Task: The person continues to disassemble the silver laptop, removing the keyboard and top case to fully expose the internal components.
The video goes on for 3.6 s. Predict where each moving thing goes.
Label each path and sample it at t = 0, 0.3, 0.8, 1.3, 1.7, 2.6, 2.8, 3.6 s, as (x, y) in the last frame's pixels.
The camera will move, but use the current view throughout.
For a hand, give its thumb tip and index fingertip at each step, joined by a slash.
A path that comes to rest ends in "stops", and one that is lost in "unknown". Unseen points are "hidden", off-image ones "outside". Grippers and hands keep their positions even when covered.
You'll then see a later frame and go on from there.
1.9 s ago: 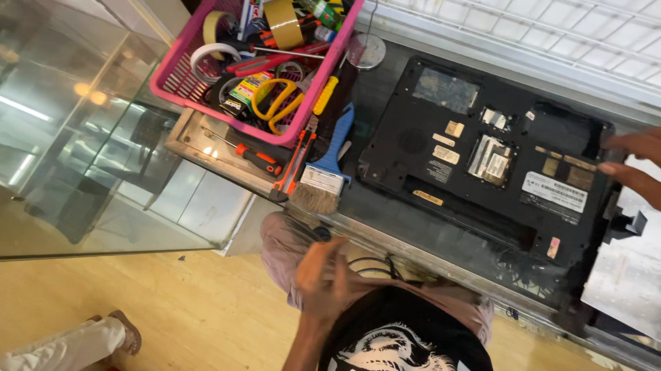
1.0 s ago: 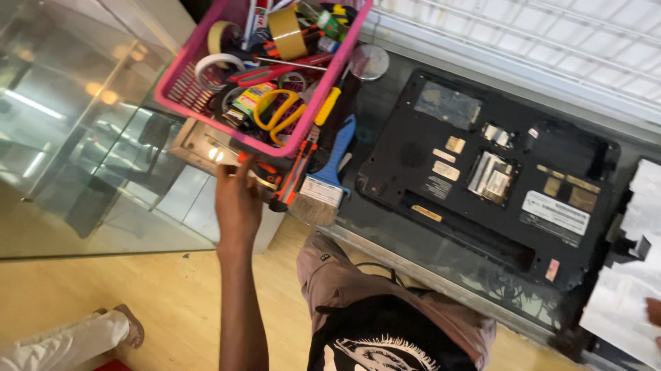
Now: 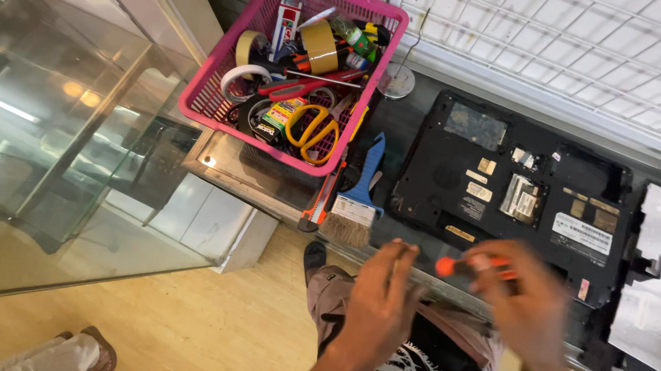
orange and black screwdriver: (470, 267) (507, 205) (489, 191) (482, 193) (442, 199) (444, 193) (445, 192) (449, 186)
left hand: (425, 286)/(413, 255) (412, 280)/(417, 262) (427, 291)/(422, 262) (428, 289)/(422, 261) (433, 231)/(428, 206) (425, 209)/(436, 199) (448, 218)/(429, 200) (479, 212)/(502, 159)
right hand: (481, 266)/(473, 261) (527, 192)/(525, 199) (506, 174)/(502, 183) (490, 178)/(494, 183) (441, 197)/(470, 199) (419, 193)/(447, 202) (440, 206)/(448, 215) (448, 187)/(473, 186)

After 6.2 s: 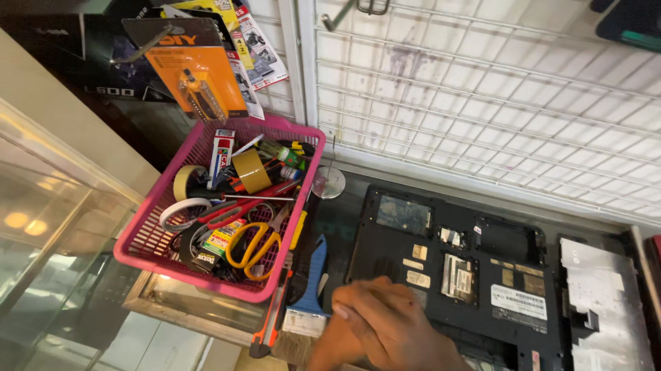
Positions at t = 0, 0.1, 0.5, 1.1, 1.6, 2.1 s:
orange and black screwdriver: hidden hidden hidden hidden (389, 306) (369, 272)
right hand: (344, 314)/(332, 312) (345, 311)/(341, 294) (365, 311)/(386, 284) (368, 312)/(371, 295) (408, 305)/(395, 298) (431, 302)/(435, 246)

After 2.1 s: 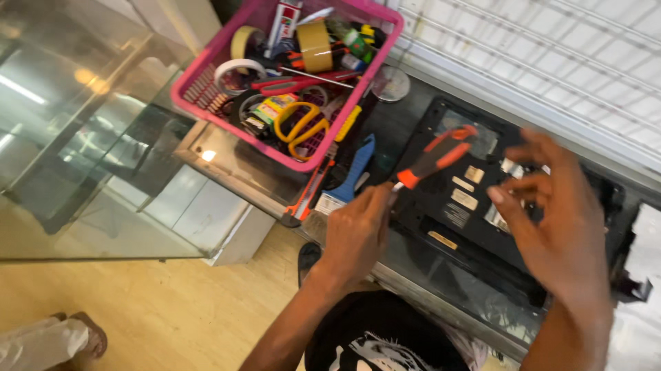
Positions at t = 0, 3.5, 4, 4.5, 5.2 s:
orange and black screwdriver: (426, 165) hidden hidden (417, 235) hidden
yellow-handled scissors: (305, 126) (305, 126) (305, 126) (299, 99) (292, 107)
left hand: (383, 214)/(393, 197) (311, 93)/(313, 76) (320, 132)/(320, 112) (305, 110)/(303, 88) (301, 124)/(303, 102)

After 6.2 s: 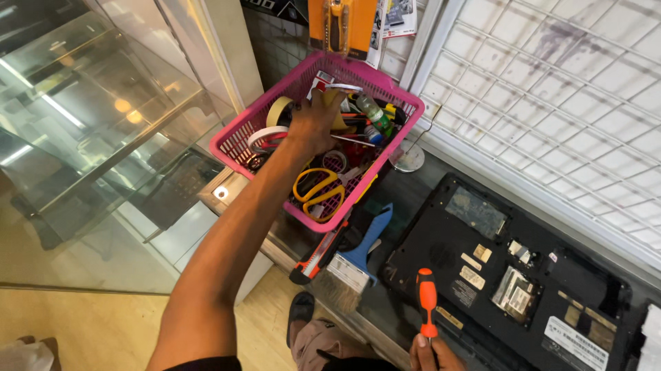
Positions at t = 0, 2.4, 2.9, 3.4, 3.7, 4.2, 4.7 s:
orange and black screwdriver: hidden hidden hidden (497, 364) outside outside outside
red-handled scissors: hidden (303, 122) (308, 128) (302, 149) (302, 149) hidden hidden
left hand: (327, 146)/(346, 100) (306, 172)/(286, 155) (304, 158)/(300, 137) outside/(499, 351) outside outside/(482, 343) (477, 362)/(484, 338)

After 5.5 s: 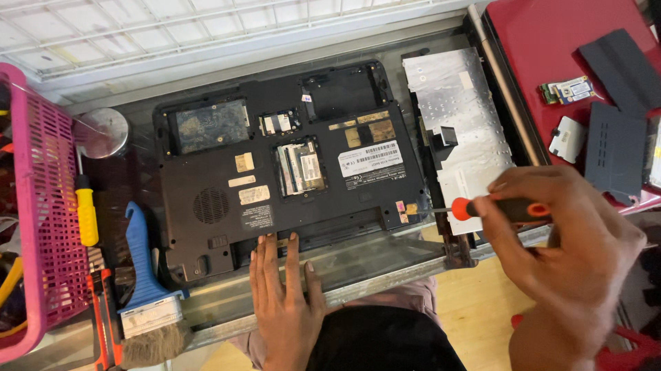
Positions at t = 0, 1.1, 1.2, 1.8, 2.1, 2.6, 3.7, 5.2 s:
orange and black screwdriver: (485, 208) (536, 279) (533, 275) (516, 222) (503, 211) (479, 191) (476, 195) (567, 189)
left hand: (305, 270)/(295, 243) (399, 226)/(404, 217) (396, 226)/(404, 216) (383, 231)/(401, 214) (427, 217)/(434, 202) (449, 211)/(447, 210) (463, 218)/(455, 211) (428, 251)/(421, 205)
right hand: (482, 208)/(501, 201) (557, 274)/(559, 265) (561, 270)/(564, 258) (523, 222)/(534, 217) (457, 189)/(515, 188) (500, 211)/(489, 175) (484, 205)/(466, 204) (507, 213)/(506, 182)

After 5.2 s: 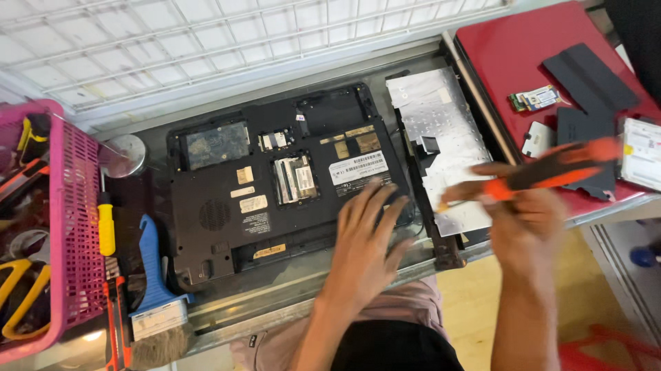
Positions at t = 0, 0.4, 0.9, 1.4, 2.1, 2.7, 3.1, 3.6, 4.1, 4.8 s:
orange and black screwdriver: (532, 177) (373, 225) (119, 264) (117, 256) (134, 263) stops
black laptop: (291, 180) (291, 180) (291, 180) (291, 180) (291, 180) (291, 180) (298, 174) (307, 173) (304, 170) (302, 158)
left hand: (416, 245)/(406, 202) (354, 273)/(355, 252) (135, 288)/(124, 285) (127, 289)/(115, 279) (160, 271)/(133, 259) (234, 264)/(175, 257) (217, 296)/(213, 295) (208, 291)/(202, 290) (210, 294)/(209, 299) (209, 292)/(208, 298)
right hand: (478, 200)/(476, 174) (386, 278)/(377, 250) (337, 285)/(326, 276) (336, 274)/(334, 271) (332, 274)/(332, 272) (318, 169)/(315, 159) (229, 125)/(241, 110) (234, 123)/(253, 113) (224, 111)/(253, 116) (202, 96)/(222, 76)

